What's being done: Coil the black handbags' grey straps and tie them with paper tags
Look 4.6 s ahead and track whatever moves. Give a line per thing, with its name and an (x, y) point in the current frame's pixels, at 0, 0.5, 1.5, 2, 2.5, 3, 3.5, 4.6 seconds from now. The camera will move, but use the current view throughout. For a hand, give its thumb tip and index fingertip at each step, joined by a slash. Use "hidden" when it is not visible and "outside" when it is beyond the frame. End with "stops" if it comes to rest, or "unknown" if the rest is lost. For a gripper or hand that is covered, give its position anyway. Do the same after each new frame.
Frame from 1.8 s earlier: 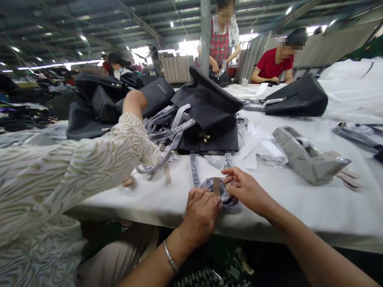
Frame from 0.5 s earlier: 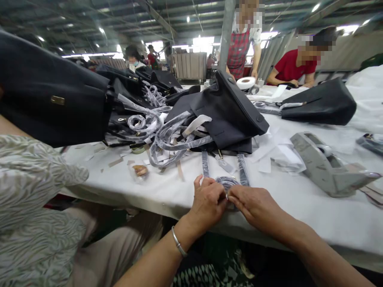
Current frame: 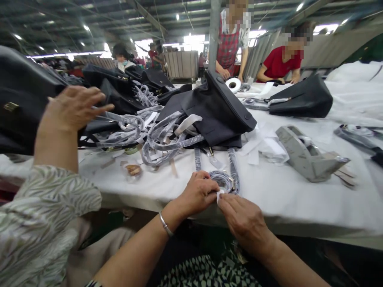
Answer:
coiled grey strap with paper tag: (221, 184) (221, 184) (223, 176) (222, 181) (223, 181) (222, 181) (223, 176) (222, 175)
left hand: (217, 195)/(219, 193) (218, 200)/(219, 192) (222, 185)/(219, 178) (217, 191)/(220, 187) (220, 192)/(220, 185) (219, 192)/(222, 186) (220, 187)/(216, 181) (219, 177)/(214, 182)
right hand: (224, 206)/(218, 203) (227, 210)/(218, 201) (223, 187)/(220, 187) (336, 143)/(332, 149) (349, 143)/(345, 148) (334, 174)/(339, 182) (219, 187)/(215, 195) (217, 183)/(219, 192)

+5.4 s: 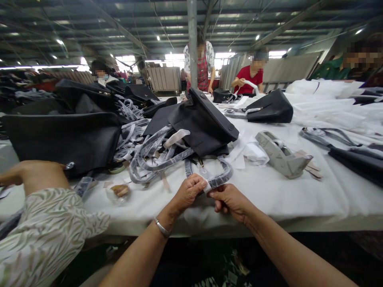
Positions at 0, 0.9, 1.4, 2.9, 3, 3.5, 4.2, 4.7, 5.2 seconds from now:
coiled grey strap with paper tag: (211, 182) (212, 178) (215, 185) (218, 187) (215, 188) (213, 189) (216, 188) (213, 185) (215, 188)
left hand: (206, 181)/(205, 191) (205, 181)/(206, 189) (211, 186)/(209, 191) (210, 191)/(214, 192) (207, 186)/(211, 186) (211, 192)/(215, 179) (212, 189)/(216, 183) (210, 182)/(211, 181) (210, 190)/(213, 191)

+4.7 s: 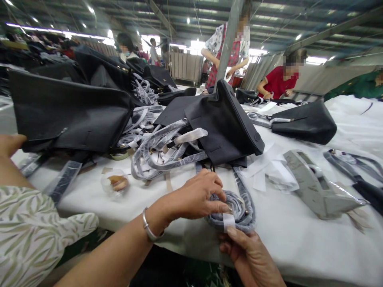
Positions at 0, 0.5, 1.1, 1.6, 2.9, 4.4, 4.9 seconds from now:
black handbag with gold clasp: (229, 162) (229, 162) (229, 162) (229, 162) (241, 116) (276, 114) (263, 121)
coiled grey strap with paper tag: (231, 211) (232, 214) (233, 212) (225, 215) (238, 188) (227, 169) (234, 185)
black handbag with loose grey straps: (224, 125) (224, 125) (224, 125) (224, 125) (190, 87) (181, 110) (181, 110)
left hand: (229, 207)/(228, 203) (224, 214)/(228, 217) (227, 220)/(230, 218) (209, 208)/(211, 186) (185, 98)/(184, 102) (217, 117)/(213, 126) (216, 152)/(213, 147)
right hand: (228, 226)/(226, 217) (228, 230)/(225, 215) (232, 234)/(227, 217) (249, 233)/(241, 225) (263, 106)/(262, 105) (299, 111)/(300, 106) (280, 120)/(280, 116)

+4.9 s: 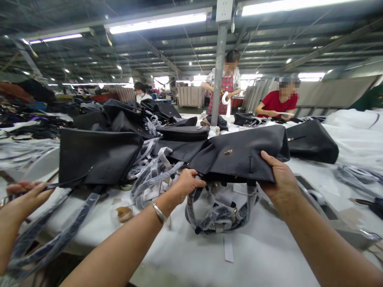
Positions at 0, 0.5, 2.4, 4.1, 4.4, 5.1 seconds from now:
black handbag with gold clasp: (241, 155) (248, 173) (240, 172) (249, 174) (247, 186) (249, 190)
coiled grey strap with paper tag: (218, 218) (213, 220) (194, 250) stops
left hand: (207, 183)/(204, 177) (207, 177)/(206, 171) (208, 182)/(208, 180) (227, 190)/(224, 184) unknown
right hand: (259, 152)/(258, 149) (263, 194)/(272, 212) (208, 181)/(212, 181) (259, 205)/(262, 205) (270, 224)/(273, 221) (236, 222)/(232, 221)

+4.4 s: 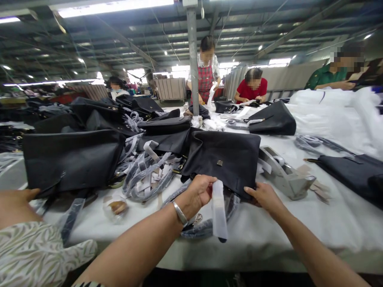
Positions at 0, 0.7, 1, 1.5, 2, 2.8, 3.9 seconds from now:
right hand: (245, 187)/(248, 185) (215, 187)/(213, 187) (206, 179)/(208, 184) (210, 181)/(211, 183) (242, 183)/(250, 172) (214, 155)/(216, 156) (217, 152)/(220, 157)

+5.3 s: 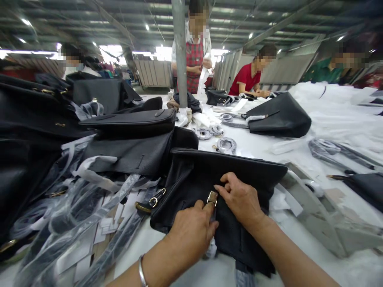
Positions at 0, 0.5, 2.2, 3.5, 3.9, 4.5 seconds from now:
black handbag with gold clasp: (218, 203) (239, 234) (240, 58) outside stops
coiled grey strap with paper tag: outside outside (233, 112) hidden hidden (252, 129)
black handbag with loose grey straps: (132, 140) (132, 140) (132, 140) hidden outside (205, 181)
left hand: (214, 223)/(215, 205) (171, 204)/(164, 192) (251, 162)/(244, 148) unknown
right hand: (217, 186)/(220, 184) (274, 226)/(282, 204) unknown

